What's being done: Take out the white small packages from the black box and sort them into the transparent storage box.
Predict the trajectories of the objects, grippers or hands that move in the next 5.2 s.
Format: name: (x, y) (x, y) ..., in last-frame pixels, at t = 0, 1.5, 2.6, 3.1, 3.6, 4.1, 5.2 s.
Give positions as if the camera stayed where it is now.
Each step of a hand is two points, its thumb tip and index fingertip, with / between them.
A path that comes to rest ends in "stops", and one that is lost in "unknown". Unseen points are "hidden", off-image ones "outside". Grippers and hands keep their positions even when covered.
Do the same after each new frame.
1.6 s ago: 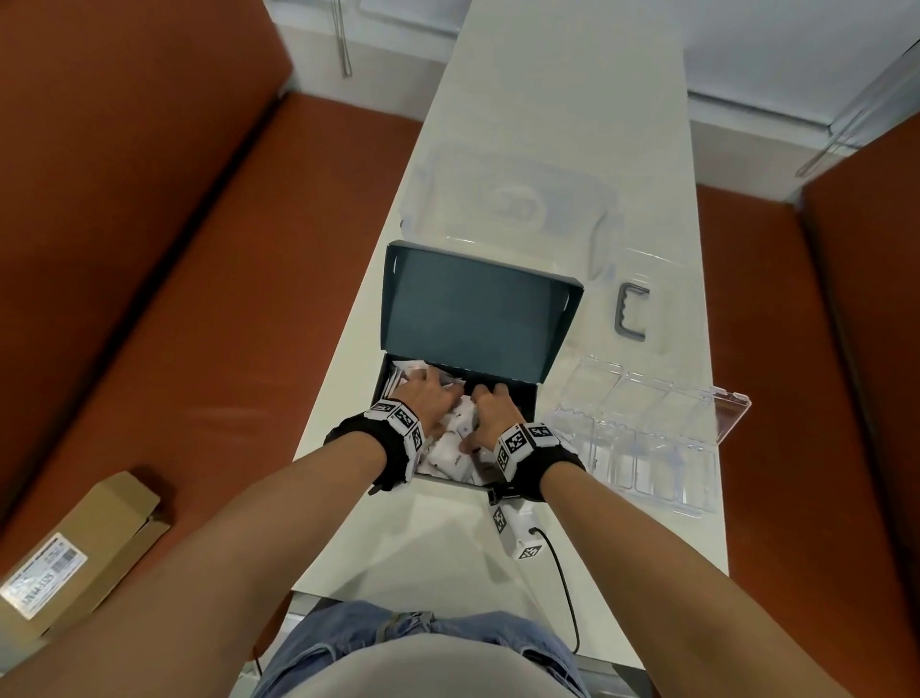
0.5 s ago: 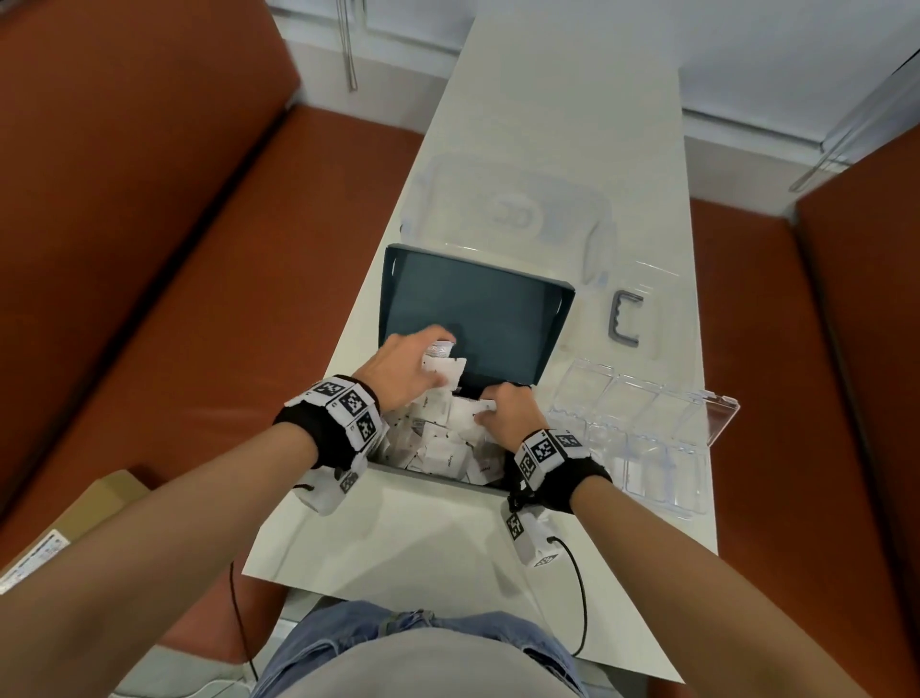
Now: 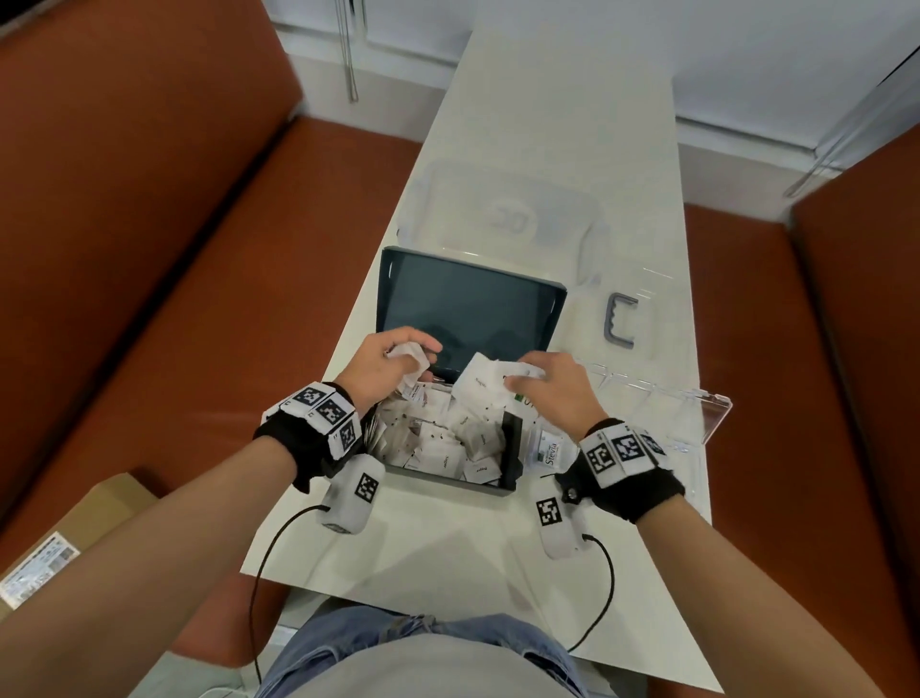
bunch of white packets: (410, 360) (523, 371) (510, 381) (532, 386) (562, 394) (557, 399) (546, 407)
white and green Stevia packet: hidden (594, 399) (547, 451) (561, 452) stops
small white packet: hidden hidden hidden hidden (628, 384) (632, 439) (601, 465)
left hand: (415, 363)/(436, 349) (536, 360)/(536, 348) (523, 371)/(524, 359) (547, 377)/(547, 366) (599, 382)/(588, 372) (579, 379)/(574, 377) (568, 386)/(564, 384)
right hand: (509, 377)/(508, 376) (609, 385)/(604, 383) (562, 436)/(548, 426) (583, 394)/(567, 403) (614, 377)/(617, 378) (639, 426)/(624, 417) (603, 445)/(584, 450)

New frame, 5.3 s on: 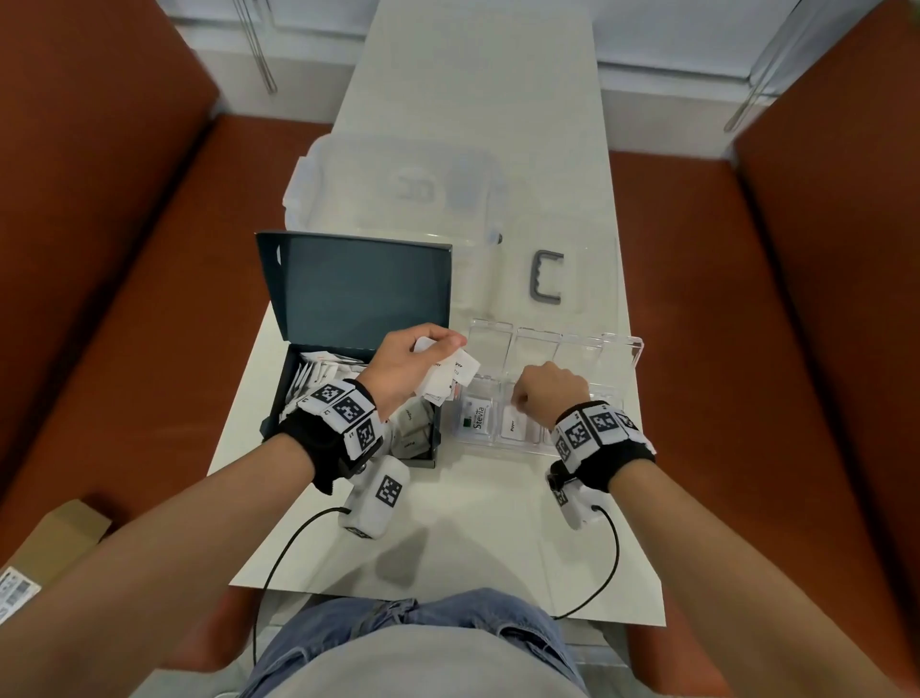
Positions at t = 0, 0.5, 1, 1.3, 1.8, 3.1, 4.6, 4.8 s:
bunch of white packets: (446, 368) (453, 360) (450, 367) (443, 369) (441, 369) (442, 372) (463, 366) (467, 367)
small white packet: hidden (487, 345) (515, 341) (518, 394) (514, 422) stops
small white packet: hidden hidden hidden hidden hidden hidden (527, 358) (579, 387)
left hand: (459, 340)/(464, 344) (467, 340)/(477, 323) (467, 355)/(473, 334) (455, 356)/(460, 336) (454, 358)/(459, 339) (455, 361)/(461, 340) (482, 364)/(481, 338) (483, 365)/(483, 338)
right hand: (524, 394)/(515, 397) (479, 354)/(480, 324) (529, 332)/(522, 331) (537, 387)/(522, 377) (522, 401)/(514, 405) (538, 399)/(513, 395) (539, 347)/(540, 342) (592, 367)/(590, 367)

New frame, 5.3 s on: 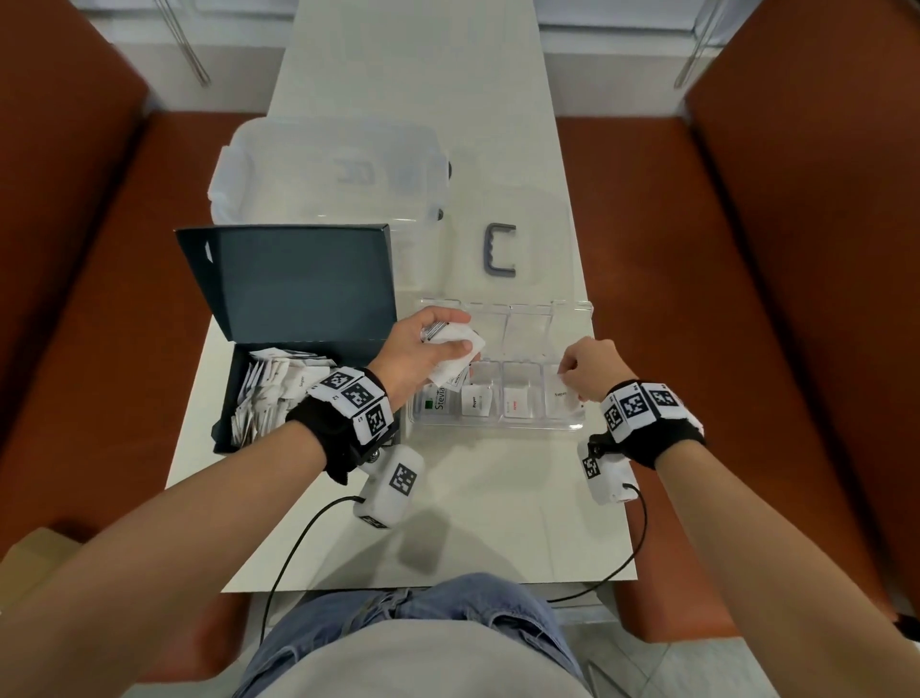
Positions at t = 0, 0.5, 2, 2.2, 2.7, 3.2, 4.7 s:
bunch of white packets: (454, 353) (458, 355) (436, 339) (428, 341) (467, 336) (484, 337) (475, 347)
small white packet: hidden hidden hidden (441, 325) (499, 327) (568, 358) (560, 389)
left hand: (471, 352)/(468, 324) (474, 355)/(473, 327) (457, 337)/(457, 312) (443, 316)/(454, 308) (484, 331)/(488, 295) (509, 337)/(506, 314) (504, 342)/(499, 324)
right hand: (575, 369)/(566, 375) (570, 383)/(555, 369) (515, 326)/(507, 327) (463, 306)/(463, 300) (500, 321)/(500, 304) (566, 341)/(567, 331) (577, 386)/(566, 388)

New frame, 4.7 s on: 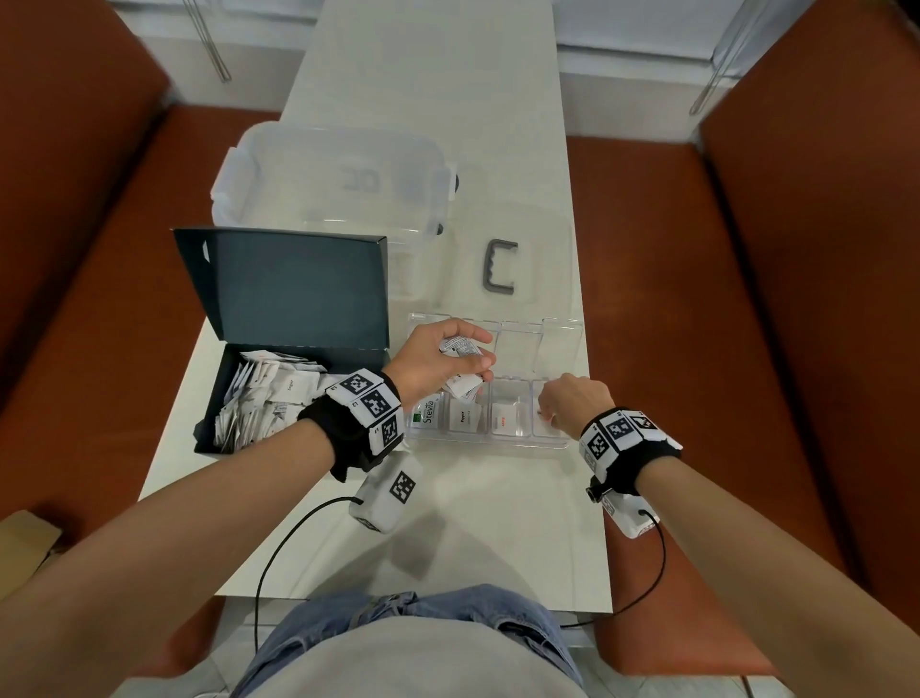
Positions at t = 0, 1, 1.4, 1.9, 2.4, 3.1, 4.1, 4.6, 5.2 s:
bunch of white packets: (463, 366) (464, 369) (467, 351) (443, 363) (420, 360) (420, 361) (421, 362) (421, 363) (434, 361)
small white packet: hidden hidden (479, 367) (475, 371) (468, 389) (463, 415) stops
left hand: (492, 363)/(489, 344) (465, 347)/(485, 340) (478, 343)/(488, 320) (469, 365)/(467, 334) (440, 361)/(436, 335) (436, 362)/(433, 336) (441, 362)/(437, 336) (440, 363)/(438, 336) (431, 351)/(446, 334)
right hand: (565, 411)/(555, 412) (548, 392)/(541, 398) (470, 362)/(487, 345) (477, 371)/(481, 354) (483, 381)/(473, 379) (480, 401)/(470, 390) (483, 404)/(470, 394) (472, 411)/(470, 394) (481, 340)/(468, 343)

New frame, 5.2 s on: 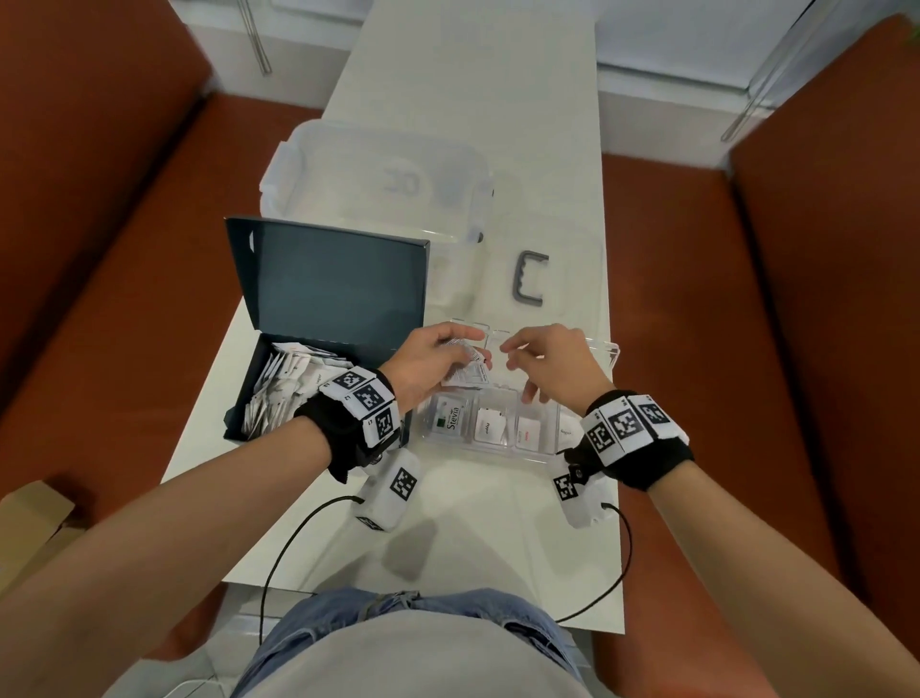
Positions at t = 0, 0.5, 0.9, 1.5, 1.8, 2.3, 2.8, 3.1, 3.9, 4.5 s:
bunch of white packets: (467, 367) (477, 352) (468, 374) (437, 390) (420, 381) (410, 350) (407, 353) (407, 352) (404, 380) (401, 381)
white and green Stevia packet: hidden (501, 353) (503, 345) (479, 360) (457, 389) (441, 412) stops
left hand: (466, 357)/(481, 341) (492, 344)/(495, 320) (489, 364)/(494, 338) (465, 366)/(458, 368) (439, 350)/(444, 351) (425, 343)/(416, 326) (406, 347)/(408, 322) (420, 350)/(412, 343) (428, 331)/(445, 321) (442, 344)/(438, 337)
right hand: (515, 350)/(502, 352) (503, 357)/(510, 329) (515, 358)/(512, 342) (492, 354)/(493, 333) (464, 373)/(454, 352) (460, 397)/(459, 400) (461, 405)/(455, 396) (464, 373)/(456, 387) (478, 348)/(467, 339) (468, 340)/(464, 317)

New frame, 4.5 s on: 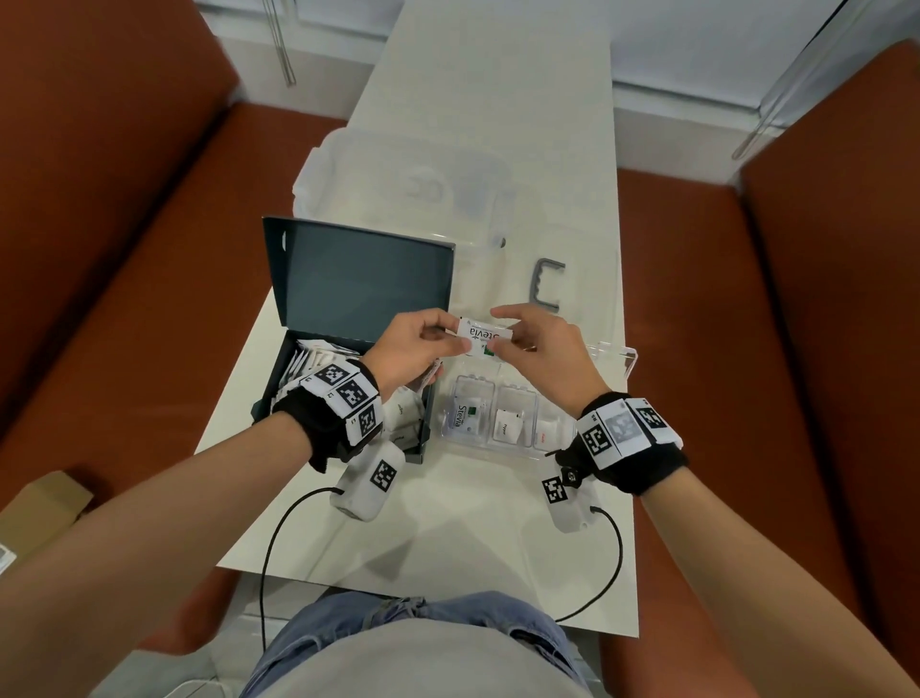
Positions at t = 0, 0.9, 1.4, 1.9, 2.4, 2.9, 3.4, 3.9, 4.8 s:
white and green Stevia packet: (483, 338) (460, 413) (462, 413) (461, 410) (468, 410) (468, 410) (468, 410) hidden hidden
white and green Stevia packet: hidden (427, 377) (432, 371) (436, 373) (456, 353) (493, 348) (486, 349) (467, 410) (465, 413)
left hand: (467, 342)/(464, 336) (423, 375)/(429, 343) (434, 366)/(433, 358) (441, 364)/(432, 356) (455, 335)/(445, 339) (482, 350)/(485, 346) (479, 359)/(472, 351) (436, 373)/(439, 370) (450, 381)/(451, 380)
right hand: (493, 339)/(489, 317) (480, 393)/(466, 387) (485, 405)/(474, 397) (480, 405)/(481, 408) (480, 338)/(473, 338) (510, 343)/(503, 333) (500, 345)/(498, 340) (480, 391)/(477, 391) (469, 413)/(472, 393)

